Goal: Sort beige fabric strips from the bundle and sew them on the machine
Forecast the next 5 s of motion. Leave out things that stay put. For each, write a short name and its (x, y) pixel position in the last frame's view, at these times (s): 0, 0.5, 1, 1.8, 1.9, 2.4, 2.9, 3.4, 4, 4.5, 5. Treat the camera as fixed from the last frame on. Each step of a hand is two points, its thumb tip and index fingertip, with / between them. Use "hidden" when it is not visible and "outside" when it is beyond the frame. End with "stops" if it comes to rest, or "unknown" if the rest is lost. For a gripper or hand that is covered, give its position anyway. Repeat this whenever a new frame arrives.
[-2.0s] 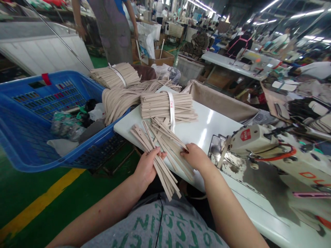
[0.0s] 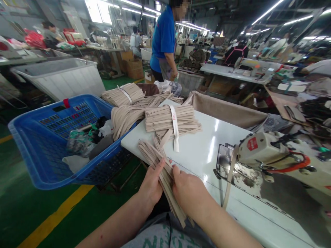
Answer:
thick bunch of beige fabric strips: (163, 176) (152, 183) (113, 175) (161, 172) (161, 172) (161, 175) (159, 177) (165, 177) (166, 177) (164, 177) (153, 179)
left hand: (165, 159)/(166, 159) (156, 166)/(155, 164) (113, 159)/(110, 158) (164, 158)/(162, 156) (165, 158)/(164, 154) (164, 161)/(163, 158) (162, 161)/(162, 157) (171, 164)/(171, 160) (173, 165)/(173, 161) (171, 163)/(171, 161) (155, 170)/(156, 164)
right hand: (178, 182)/(173, 171) (188, 137)/(184, 124) (186, 146)/(184, 139) (186, 155)/(184, 154) (183, 159)/(181, 158) (188, 152)/(188, 146) (187, 156)/(187, 160) (187, 163)/(187, 171) (179, 176)/(181, 179) (177, 182)/(180, 188) (186, 157)/(184, 154)

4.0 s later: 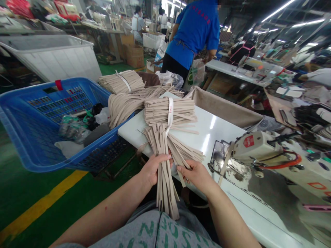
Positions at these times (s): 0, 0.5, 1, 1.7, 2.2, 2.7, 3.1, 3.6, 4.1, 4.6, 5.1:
thick bunch of beige fabric strips: (163, 167) (161, 167) (151, 168) (158, 168) (158, 167) (155, 167) (152, 168) stops
left hand: (171, 157)/(171, 152) (169, 155)/(169, 152) (153, 160)/(154, 154) (162, 155)/(165, 149) (164, 155)/(165, 152) (159, 155)/(161, 152) (154, 157)/(156, 152) (154, 158)/(154, 153) stops
right hand: (176, 167)/(177, 170) (174, 173)/(176, 178) (184, 150)/(182, 147) (184, 153)/(184, 156) (176, 158)/(174, 164) (171, 159)/(171, 156) (174, 159)/(171, 158) (184, 151)/(182, 147) (187, 148)/(184, 148) (188, 136)/(184, 132) (187, 139)/(186, 137)

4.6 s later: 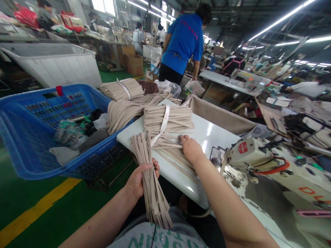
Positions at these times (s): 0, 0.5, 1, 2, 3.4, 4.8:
right hand: (186, 143)/(182, 138) (184, 146)/(184, 144) (182, 155)/(182, 154) (185, 151)/(184, 153) (182, 156)/(182, 154) (181, 159)/(181, 158)

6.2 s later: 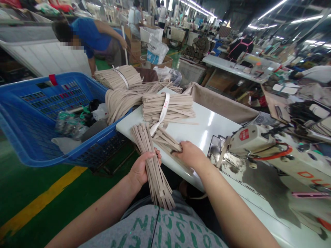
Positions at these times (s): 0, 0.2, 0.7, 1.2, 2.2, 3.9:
thick bunch of beige fabric strips: (152, 164) (152, 164) (152, 166) (153, 160) (138, 168) (59, 149)
left hand: (155, 154)/(155, 150) (157, 154)/(156, 151) (159, 154)/(159, 153) (165, 156)/(165, 152) (137, 160)/(141, 148) (85, 154)/(86, 133)
right hand: (174, 153)/(180, 149) (173, 163)/(179, 152) (176, 162)/(177, 160) (166, 171)/(165, 159) (188, 119)/(187, 119) (188, 146)/(182, 150)

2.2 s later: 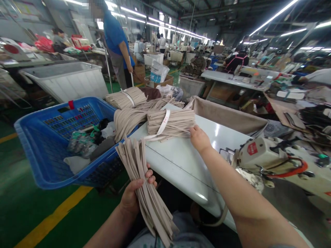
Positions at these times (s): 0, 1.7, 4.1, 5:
thick bunch of beige fabric strips: (143, 189) (70, 171) hidden hidden
left hand: (142, 181)/(146, 167) (94, 178)/(95, 156) unknown
right hand: (192, 134)/(190, 133) (192, 166)/(187, 169) unknown

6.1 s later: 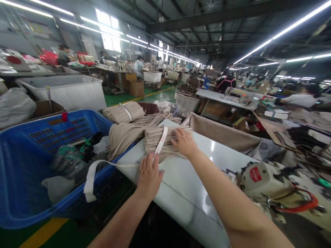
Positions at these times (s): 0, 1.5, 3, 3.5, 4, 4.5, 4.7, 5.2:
large bundle of beige fabric strips: (167, 141) (172, 151) (169, 159) stops
white cloth tie with red writing: (157, 151) (145, 155) (150, 165) stops
small bunch of beige fabric strips: hidden hidden (170, 202) (161, 213) (165, 213) (166, 210) (162, 214) (163, 218)
left hand: (159, 169)/(157, 155) (133, 152)/(134, 149) (167, 188)/(169, 188) (164, 191)/(167, 188) (172, 192)/(172, 191) (170, 192)/(169, 189) (165, 189)/(167, 192) (170, 191)/(169, 190)
right hand: (172, 140)/(174, 131) (178, 141)/(181, 141) (177, 187)/(175, 186) (183, 186)/(180, 182) (175, 198)/(176, 206) (181, 194)/(179, 196) (181, 191)/(180, 184) (179, 193)/(178, 195)

